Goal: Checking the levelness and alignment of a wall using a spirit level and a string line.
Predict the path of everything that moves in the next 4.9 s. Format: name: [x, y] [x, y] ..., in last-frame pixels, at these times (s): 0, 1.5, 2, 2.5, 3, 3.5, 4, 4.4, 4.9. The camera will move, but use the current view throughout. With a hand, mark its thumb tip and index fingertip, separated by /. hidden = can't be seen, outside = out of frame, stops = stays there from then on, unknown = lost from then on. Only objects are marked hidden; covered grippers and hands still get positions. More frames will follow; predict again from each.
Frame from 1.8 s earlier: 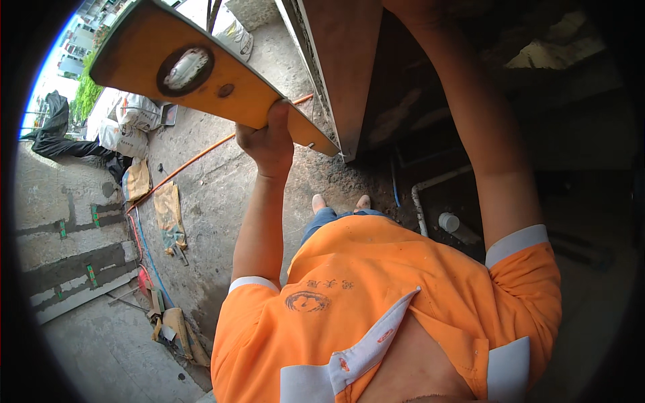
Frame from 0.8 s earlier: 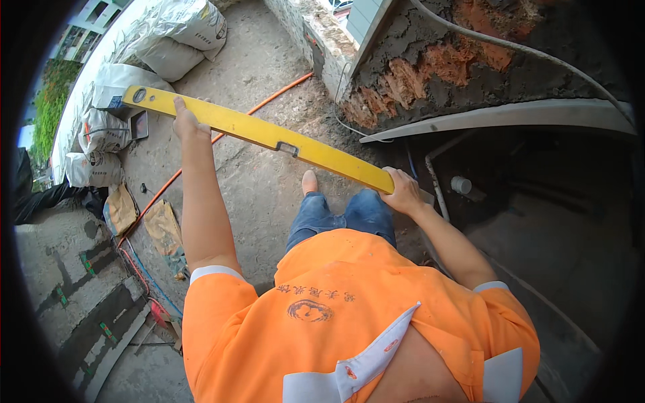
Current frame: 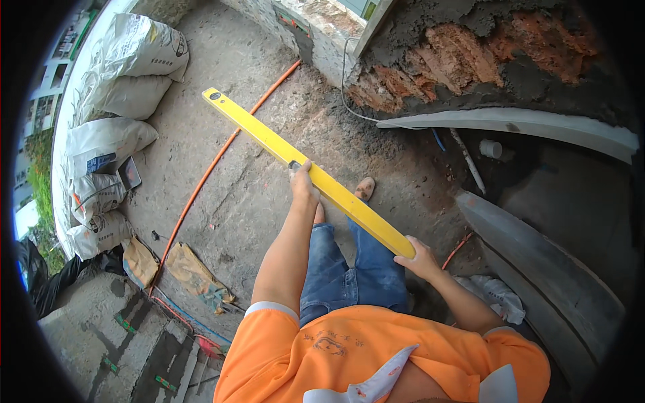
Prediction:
yellow spirit level: [300, 163] [305, 59] [315, 43] [313, 41] [315, 44] [315, 44] [303, 35] [298, 33] [292, 28]
grey cable: [348, 108] [291, 133] [274, 144] [254, 153] [265, 169] [269, 170] [267, 171] [263, 171] [247, 162]
left hand: [305, 161]/[304, 161] [306, 56]/[311, 57] [317, 37]/[321, 35] [314, 35]/[318, 33] [319, 40]/[322, 39] [320, 41]/[325, 39] [306, 32]/[309, 30] [298, 27]/[304, 25] [292, 23]/[296, 19]
right hand: [397, 257]/[405, 235] [410, 141]/[404, 142] [406, 144]/[401, 143] stops

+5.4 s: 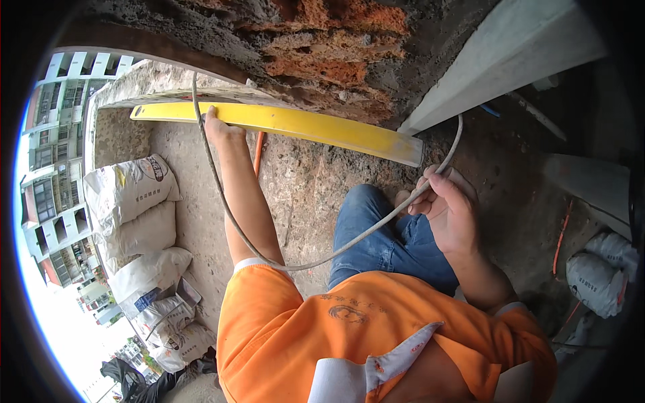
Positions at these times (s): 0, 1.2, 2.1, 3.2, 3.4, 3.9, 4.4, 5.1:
yellow spirit level: [214, 113] [263, 114] [265, 114] [266, 115] [266, 116] [264, 115] [268, 115] [227, 234]
grey cable: [288, 268] [312, 275] [321, 275] [323, 279] [310, 282] [288, 281] [330, 274] [319, 177]
left hand: [214, 105]/[220, 98] [262, 109]/[265, 103] [273, 109]/[267, 104] [272, 109]/[266, 106] [272, 111]/[267, 107] [267, 110]/[268, 106] [275, 109]/[267, 106] [230, 225]/[228, 224]
right hand: [439, 173]/[428, 180] [444, 177]/[432, 173] [447, 179]/[434, 173] [449, 179]/[436, 173] [447, 180]/[434, 175] [444, 179]/[430, 174] [449, 178]/[437, 172] [425, 142]/[419, 141]

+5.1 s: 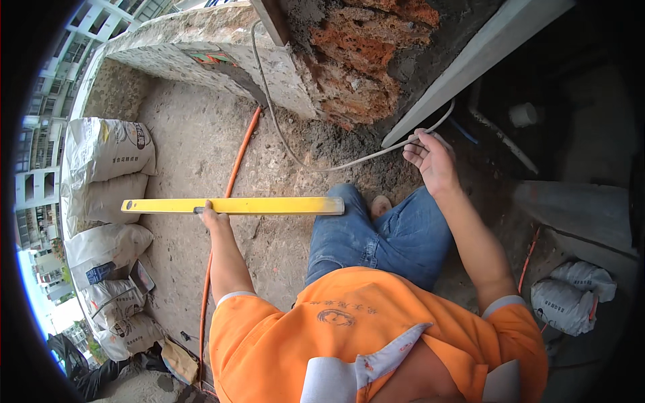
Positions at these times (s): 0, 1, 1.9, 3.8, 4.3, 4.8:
yellow spirit level: [206, 206] [125, 242] hidden hidden hidden hidden
grey cable: [310, 169] [349, 140] stops
left hand: [211, 196]/[209, 196] [127, 237]/[123, 225] unknown
right hand: [428, 134]/[424, 133] [438, 134]/[436, 132] unknown

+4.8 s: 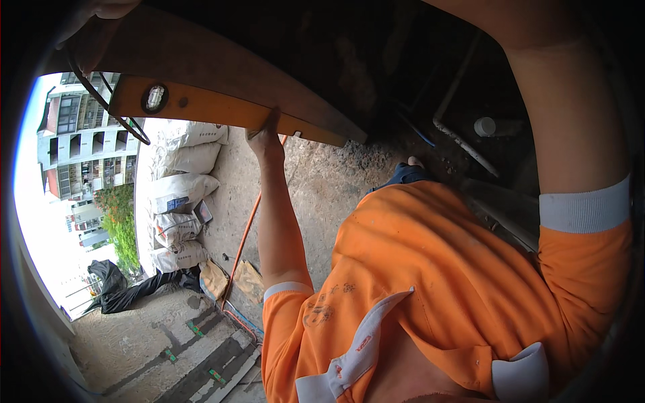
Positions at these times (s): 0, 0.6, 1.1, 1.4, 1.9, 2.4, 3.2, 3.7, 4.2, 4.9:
yellow spirit level: [294, 127] [302, 154] [291, 111] outside hidden hidden hidden hidden hidden hidden
left hand: [279, 109]/[267, 104] [309, 150]/[300, 142] [276, 75]/[246, 61] unknown
right hand: [194, 29]/[200, 53] [71, 49]/[93, 57] [308, 146]/[288, 79] outside unknown

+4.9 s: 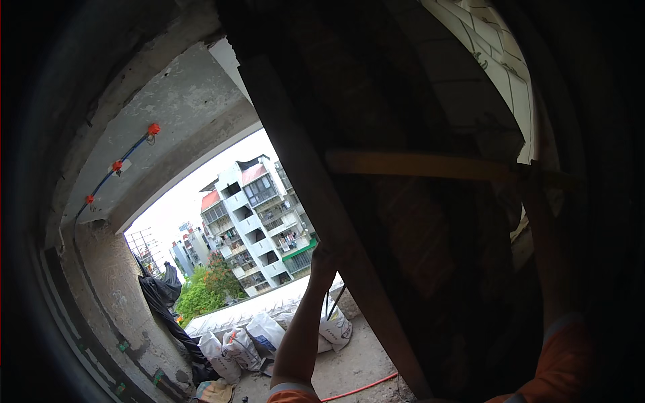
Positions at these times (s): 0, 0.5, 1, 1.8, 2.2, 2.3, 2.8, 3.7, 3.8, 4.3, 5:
yellow spirit level: [521, 173] [560, 209] [500, 338] [390, 392] [394, 380] [393, 378] [394, 374] stops
left hand: [346, 249]/[342, 239] [345, 246]/[335, 237] [420, 357]/[415, 341] [384, 379]/[383, 375] [390, 368]/[389, 366] [391, 367]/[389, 364] [389, 359]/[387, 355] [390, 356]/[388, 350] stops
right hand: [524, 163]/[520, 161] [570, 194]/[562, 193] [519, 300]/[523, 292] [409, 315]/[415, 303] [393, 306]/[401, 299] [394, 305]/[402, 298] [394, 306]/[403, 298] [395, 309]/[407, 300] [397, 310]/[408, 300] [398, 303]/[403, 297] [393, 305]/[401, 297]

